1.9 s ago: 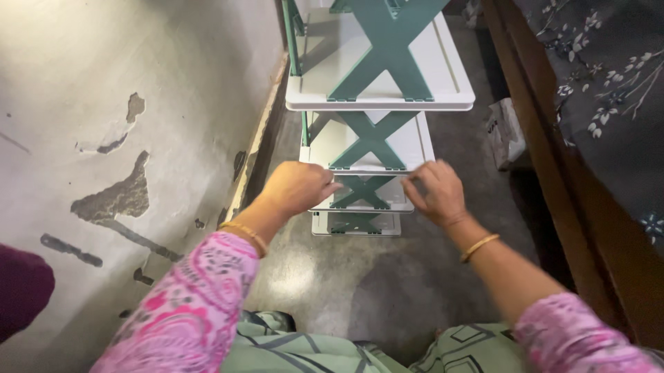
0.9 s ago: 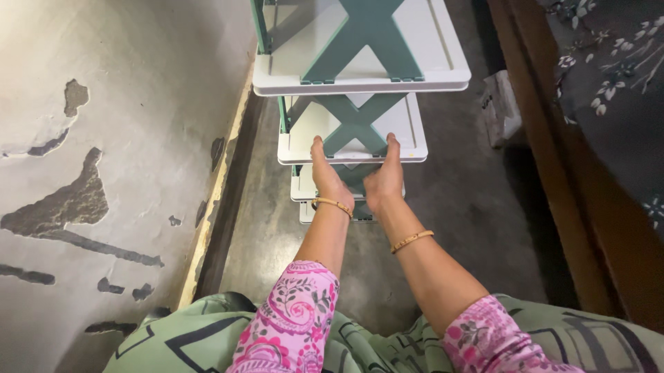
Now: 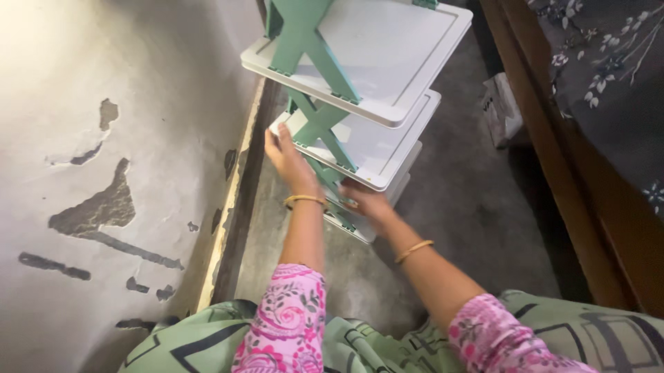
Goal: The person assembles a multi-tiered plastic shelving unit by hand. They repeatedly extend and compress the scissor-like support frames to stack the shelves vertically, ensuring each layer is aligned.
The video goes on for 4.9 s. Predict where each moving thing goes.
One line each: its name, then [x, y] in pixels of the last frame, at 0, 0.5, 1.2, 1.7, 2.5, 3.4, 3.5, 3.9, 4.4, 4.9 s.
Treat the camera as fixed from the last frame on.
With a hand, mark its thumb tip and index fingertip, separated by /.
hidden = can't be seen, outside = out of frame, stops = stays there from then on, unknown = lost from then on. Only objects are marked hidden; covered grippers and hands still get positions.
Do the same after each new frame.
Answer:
white and green plastic shelving unit: [353, 114] [354, 106] [339, 104] [331, 108] [330, 122] [331, 126] stops
left hand: [278, 126]/[268, 125] [298, 44]/[255, 29] [312, 74]/[307, 76] [308, 76]/[300, 69] [310, 85]/[299, 68] [306, 94]/[295, 67] [304, 92]/[294, 64] [312, 76]/[295, 68] [308, 80]/[295, 75] [292, 96]/[279, 84]
right hand: [344, 187]/[345, 178] [465, 74]/[460, 78] [380, 92]/[385, 78] [376, 92]/[385, 80] [368, 95]/[383, 85] [363, 97]/[380, 90] [362, 96]/[382, 91] [350, 84]/[361, 72] [352, 89]/[366, 77] [358, 97]/[369, 87]

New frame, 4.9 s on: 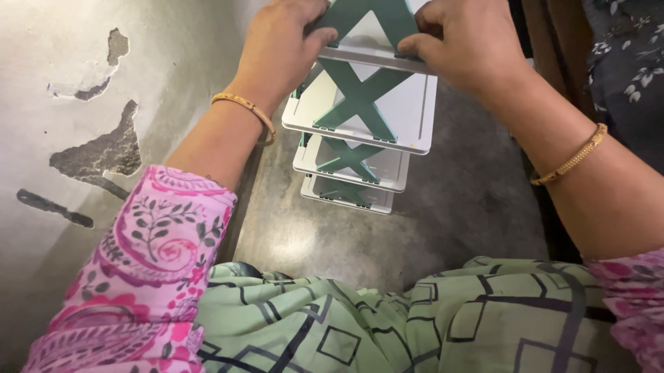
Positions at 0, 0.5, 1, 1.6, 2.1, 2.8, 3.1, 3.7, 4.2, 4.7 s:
white and green plastic shelving unit: [364, 77] [366, 80] [369, 71] [370, 57] [384, 44] [417, 44] [411, 34] [383, 25] [377, 20] [383, 6]
left hand: [332, 35]/[320, 19] [351, 19]/outside [348, 16]/outside [326, 28]/[330, 4] [327, 24]/[289, 13] outside [422, 85]/[408, 19] [272, 5]/outside [447, 59]/[422, 41] [430, 61]/[410, 59]
right hand: [404, 44]/[418, 34] [399, 26]/[410, 14] [399, 24]/[408, 10] [416, 41]/[423, 23] [403, 37]/[422, 25] [356, 67]/[357, 69] [528, 39]/[520, 41] [487, 62]/[456, 44] [509, 18]/[490, 4] [486, 16]/outside

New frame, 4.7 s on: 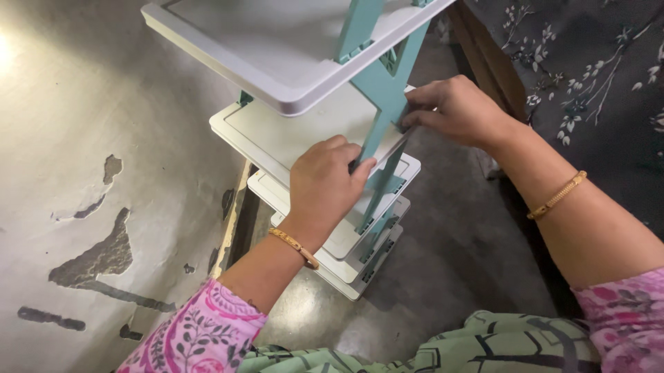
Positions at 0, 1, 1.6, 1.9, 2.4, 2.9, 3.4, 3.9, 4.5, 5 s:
white and green plastic shelving unit: [332, 124] [322, 143] [316, 152] [313, 148] [317, 142] [314, 128] [324, 123] [330, 133] [311, 138] [309, 141]
left hand: [375, 164]/[360, 164] [317, 144]/[300, 126] [307, 104]/[317, 119] [309, 111]/[313, 115] [313, 109]/[314, 115] [263, 82]/[299, 114] [202, 62]/[228, 97] [348, 103]/[330, 85] [385, 99]/[377, 108] [394, 105]/[381, 118]
right hand: [415, 119]/[404, 103] [368, 124]/[370, 115] [328, 110]/[326, 117] [331, 115]/[333, 113] [333, 113]/[340, 114] [345, 164]/[332, 119] [432, 73]/[404, 70] [413, 78]/[397, 86] [400, 89]/[381, 93] [412, 60]/[387, 60]

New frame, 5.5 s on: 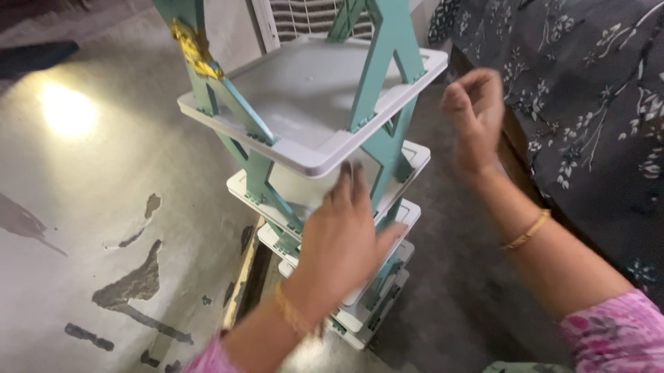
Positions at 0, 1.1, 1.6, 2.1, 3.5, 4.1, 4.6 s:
white and green plastic shelving unit: [328, 181] [332, 158] [324, 159] [299, 170] [290, 151] [311, 165] [321, 184]
left hand: [403, 214]/[359, 161] [361, 121]/[358, 79] [206, 68]/[210, 40] [228, 118]/[217, 59] [233, 111]/[235, 67] [288, 213]/[281, 166] [280, 203]/[286, 180]
right hand: [448, 92]/[451, 80] [383, 84]/[414, 25] [369, 138]/[393, 24] [369, 114]/[358, 109] [353, 115]/[345, 23] [343, 214]/[351, 149] [341, 204]/[354, 163]

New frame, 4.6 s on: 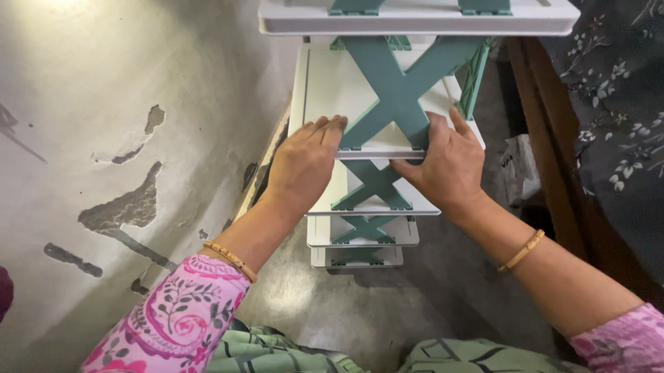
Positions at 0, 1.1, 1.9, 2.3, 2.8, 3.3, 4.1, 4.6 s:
white and green plastic shelving unit: [382, 130] [381, 159] [385, 161] [378, 152] [381, 151] [378, 154] [376, 154] [373, 162]
left hand: [327, 143]/[340, 117] [334, 200]/[338, 174] [335, 195]/[328, 161] [397, 222]/[364, 196] [350, 196]/[306, 156] [362, 209]/[353, 188] [352, 174]/[361, 183] [345, 181]/[358, 186]
right hand: [393, 157]/[424, 113] [399, 214]/[405, 175] [389, 217]/[403, 179] [440, 169]/[447, 159] [380, 199]/[383, 186] [428, 193]/[433, 182] [409, 167]/[403, 175] [406, 172]/[401, 178]

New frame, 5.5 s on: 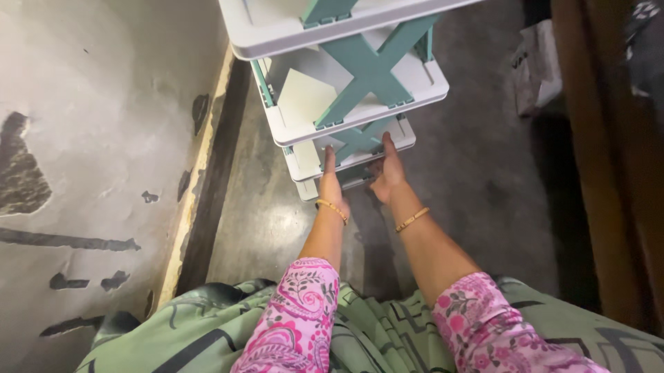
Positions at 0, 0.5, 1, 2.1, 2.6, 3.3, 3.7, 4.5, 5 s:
white and green plastic shelving unit: [353, 83] [348, 99] [347, 81] [355, 94] [332, 96] [332, 99] [334, 105] [334, 81] [337, 46]
left hand: [327, 151]/[333, 155] [326, 155]/[327, 155] [287, 135]/[276, 135] [336, 149]/[340, 154] [308, 149]/[319, 147] [306, 150]/[316, 159] [313, 149]/[321, 151] [295, 144]/[309, 162] [286, 95]/[306, 100]
right hand: [388, 136]/[375, 147] [386, 142]/[379, 143] [323, 189]/[311, 193] [394, 139]/[386, 144] [369, 152]/[358, 156] [372, 153]/[361, 156] [368, 148]/[356, 152] [382, 139]/[371, 147] [393, 73]/[370, 81]

